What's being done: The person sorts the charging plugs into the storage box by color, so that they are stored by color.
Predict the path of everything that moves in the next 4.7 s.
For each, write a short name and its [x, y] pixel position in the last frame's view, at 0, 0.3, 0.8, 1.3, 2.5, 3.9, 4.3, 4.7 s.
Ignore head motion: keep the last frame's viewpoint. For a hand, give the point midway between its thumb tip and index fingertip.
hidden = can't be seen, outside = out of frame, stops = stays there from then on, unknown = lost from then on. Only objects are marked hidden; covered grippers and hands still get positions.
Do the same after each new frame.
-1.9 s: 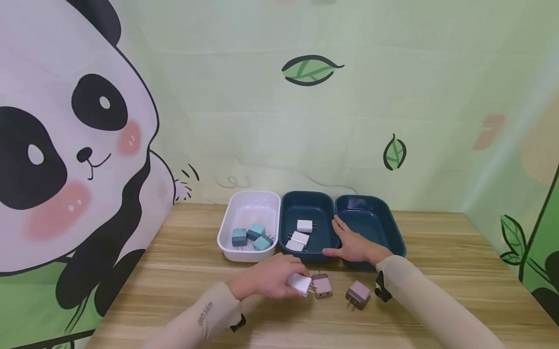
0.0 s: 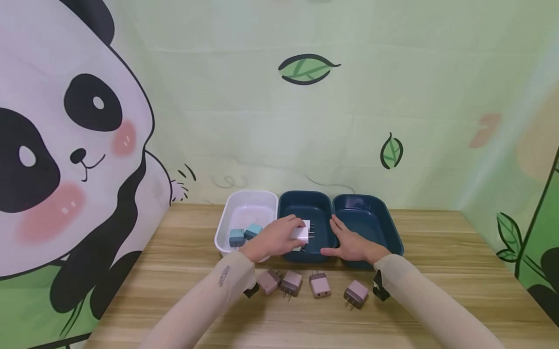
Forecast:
white charging plug: [300, 234] [302, 236] [306, 238] [307, 236] [313, 237] [315, 245] stops
left hand: [301, 231] [302, 232] [306, 234] [306, 232] [312, 232] [288, 240] [284, 254] [277, 267]

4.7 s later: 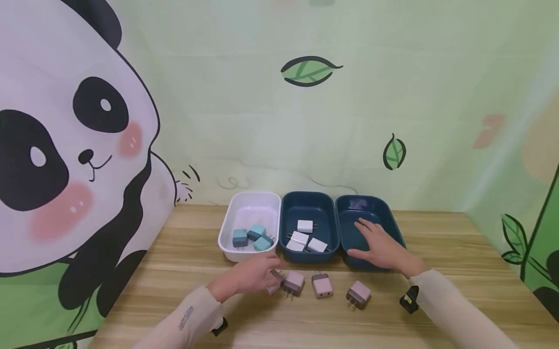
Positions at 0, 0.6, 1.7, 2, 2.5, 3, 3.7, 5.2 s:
pink and gray charging plug: [273, 282] [274, 281] [274, 281] [273, 281] [273, 276] [284, 273] [303, 264] [334, 252]
left hand: [279, 267] [274, 273] [274, 274] [273, 273] [274, 271] [286, 267] [304, 256] [330, 244]
right hand: [342, 233] [372, 236] unknown

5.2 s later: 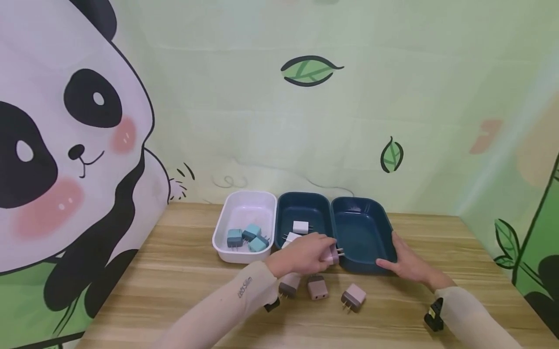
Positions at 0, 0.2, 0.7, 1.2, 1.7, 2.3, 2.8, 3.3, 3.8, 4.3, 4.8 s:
pink and gray charging plug: [330, 254] [331, 254] [330, 252] [335, 244] [338, 240] [343, 237] [345, 240] [347, 236] [349, 235] [349, 234] [357, 244]
left hand: [326, 246] [327, 245] [327, 244] [331, 238] [333, 234] [339, 231] [340, 233] [340, 231] [343, 229] [342, 227] [328, 227]

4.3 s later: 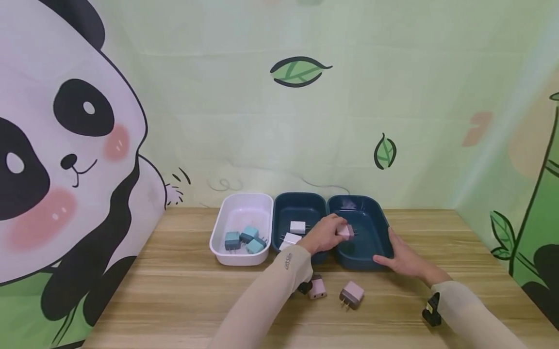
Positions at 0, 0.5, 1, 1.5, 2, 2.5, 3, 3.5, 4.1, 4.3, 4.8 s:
pink and gray charging plug: [346, 232] [354, 243] stops
pink and gray charging plug: [288, 285] [288, 285] [288, 285] [288, 285] [288, 284] [288, 285] [288, 285] [289, 282] [299, 276] [302, 274] [315, 267]
left hand: [338, 225] [325, 225] [311, 245] [295, 266] [289, 274] [287, 277] [285, 278] [286, 275] [297, 269] [300, 267] [312, 259]

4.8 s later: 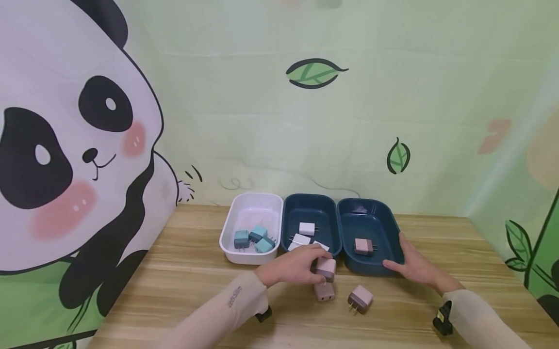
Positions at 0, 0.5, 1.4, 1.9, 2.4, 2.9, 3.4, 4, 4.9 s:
pink and gray charging plug: [326, 269] [343, 258] [358, 248] [360, 247] [359, 245] [358, 245] [358, 244] [357, 251] [357, 251]
left hand: [322, 261] [338, 253] [352, 244] [354, 242] [354, 240] [353, 240] [352, 240] [346, 237] [326, 272]

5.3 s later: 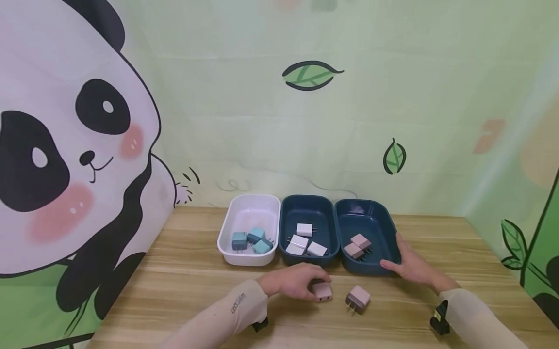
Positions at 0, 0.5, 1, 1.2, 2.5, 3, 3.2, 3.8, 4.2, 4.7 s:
pink and gray charging plug: [322, 290] [322, 290] [322, 291] [322, 292] [330, 265] [341, 245] [348, 242] [361, 242] [363, 243] [364, 250]
left hand: [319, 281] [320, 283] [319, 284] [318, 283] [326, 259] [336, 241] [342, 238] [356, 238] [357, 238] [358, 244]

